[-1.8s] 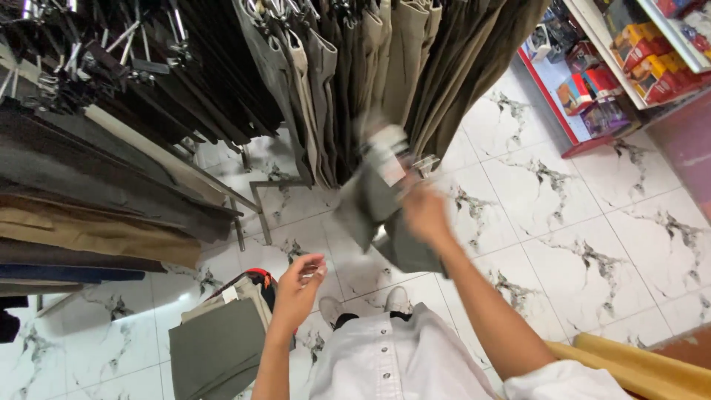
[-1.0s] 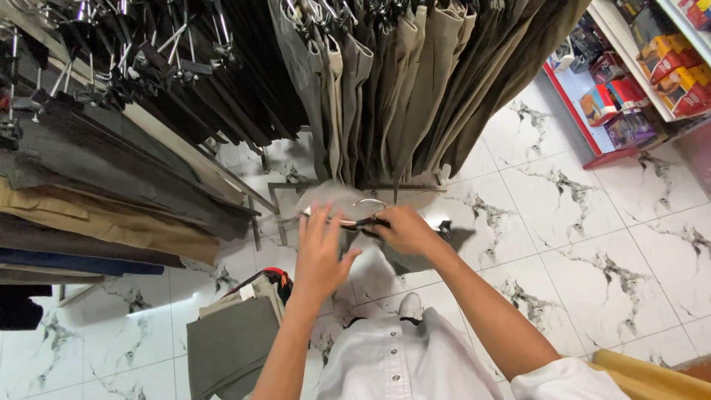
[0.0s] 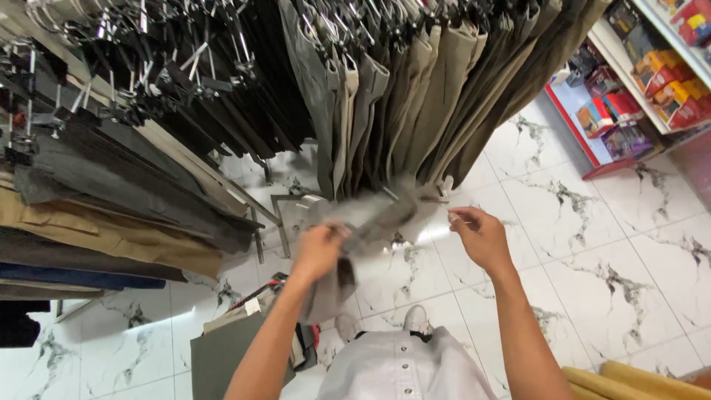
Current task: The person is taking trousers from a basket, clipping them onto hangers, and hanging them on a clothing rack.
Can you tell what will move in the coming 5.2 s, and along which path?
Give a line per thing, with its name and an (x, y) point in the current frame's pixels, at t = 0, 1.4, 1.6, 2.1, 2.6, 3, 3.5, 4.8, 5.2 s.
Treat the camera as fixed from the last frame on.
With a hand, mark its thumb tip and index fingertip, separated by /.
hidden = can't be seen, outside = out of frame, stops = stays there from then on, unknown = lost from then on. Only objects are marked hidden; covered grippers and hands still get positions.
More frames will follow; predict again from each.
grey trousers on a clip hanger: (355, 233) (325, 223) (318, 216) (304, 177) (282, 87) (278, 69) (271, 71) (266, 43) (286, 79)
left hand: (342, 230)/(344, 237) (330, 175)/(313, 177) (320, 144)/(324, 145) (319, 107)/(322, 120) outside/(293, 10) outside outside (295, 88)/(288, 76) (318, 120)/(295, 92)
right hand: (452, 219)/(449, 213) (347, 257)/(339, 207) (335, 230)/(326, 190) (311, 173)/(296, 155) (300, 70)/(282, 60) (289, 55)/(282, 49) (283, 49)/(276, 21) (319, 109)/(318, 89) (290, 64)/(287, 58)

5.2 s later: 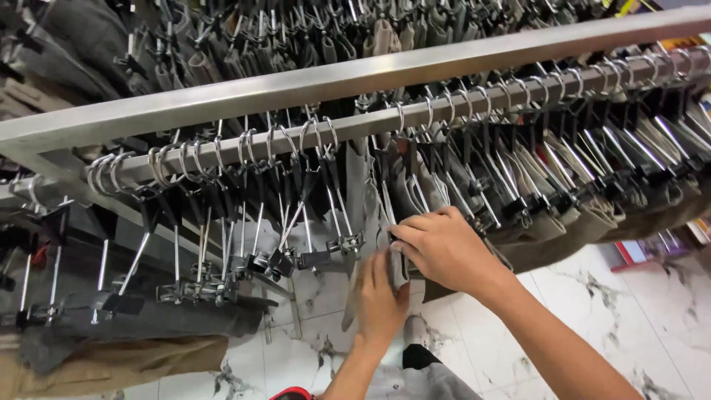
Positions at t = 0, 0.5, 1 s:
left hand: (405, 282)/(384, 252) (331, 267)/(328, 265) (353, 291)/(349, 282)
right hand: (398, 245)/(392, 231) (443, 227)/(429, 225) (419, 308)/(424, 281)

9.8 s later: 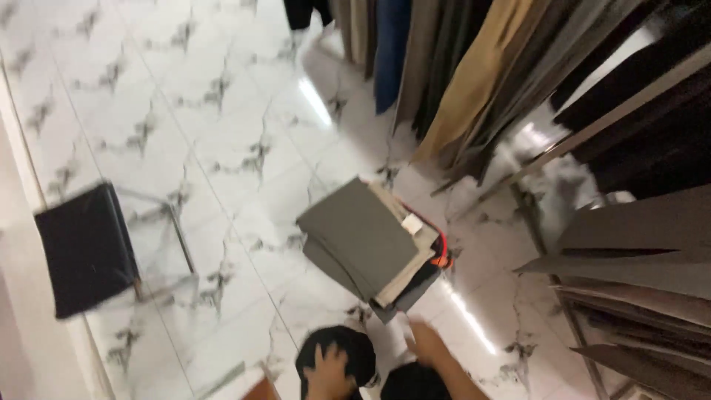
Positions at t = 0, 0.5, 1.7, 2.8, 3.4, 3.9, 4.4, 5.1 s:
olive-grey trousers with tags: (358, 239) (358, 244) (357, 236) (451, 302) (450, 305) (414, 289) (409, 284) (400, 287)
left hand: (356, 382)/(348, 362) (353, 276)/(332, 273) (356, 282)/(345, 270) (426, 330)/(442, 309) (427, 308)/(423, 283) (359, 263)/(332, 256) (420, 291)/(411, 274) (422, 308)/(418, 294)
right hand: (407, 341)/(403, 324) (371, 294)/(364, 266) (384, 266)/(382, 271) (509, 336)/(507, 323) (466, 336)/(475, 327) (465, 338)/(474, 324) (462, 336)/(469, 324) (420, 285)/(443, 263)

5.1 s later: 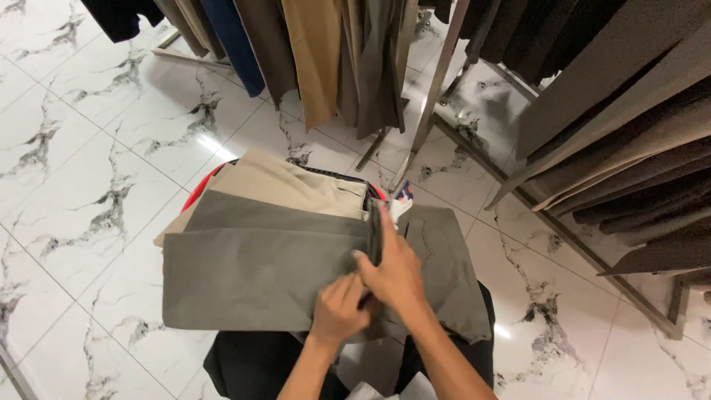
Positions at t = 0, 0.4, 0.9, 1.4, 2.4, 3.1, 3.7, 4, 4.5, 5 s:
right hand: (358, 254)/(381, 202) (441, 267)/(455, 206) unknown

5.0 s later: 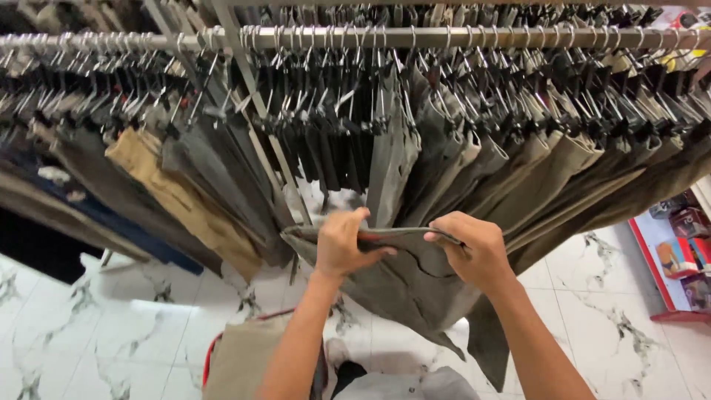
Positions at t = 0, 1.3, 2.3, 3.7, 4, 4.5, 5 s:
olive-grey trousers with tags: (400, 272) (337, 198) (356, 198) (351, 214) (350, 217) (355, 217) (358, 219)
black and metal clip hanger: hidden (365, 81) (384, 72) (386, 74) (385, 76) (387, 75) (395, 62)
left hand: (396, 250)/(369, 212) (338, 173)/(342, 181) (352, 193)/(355, 199) (359, 205)/(359, 212) (359, 208)/(358, 215) (362, 212)/(364, 219) (368, 214)/(367, 221)
right hand: (429, 228)/(430, 228) (365, 161)/(364, 158) (380, 103)/(377, 100) (376, 105)/(380, 98) (376, 107)/(381, 99) (379, 105)/(382, 99) (390, 92)/(389, 90)

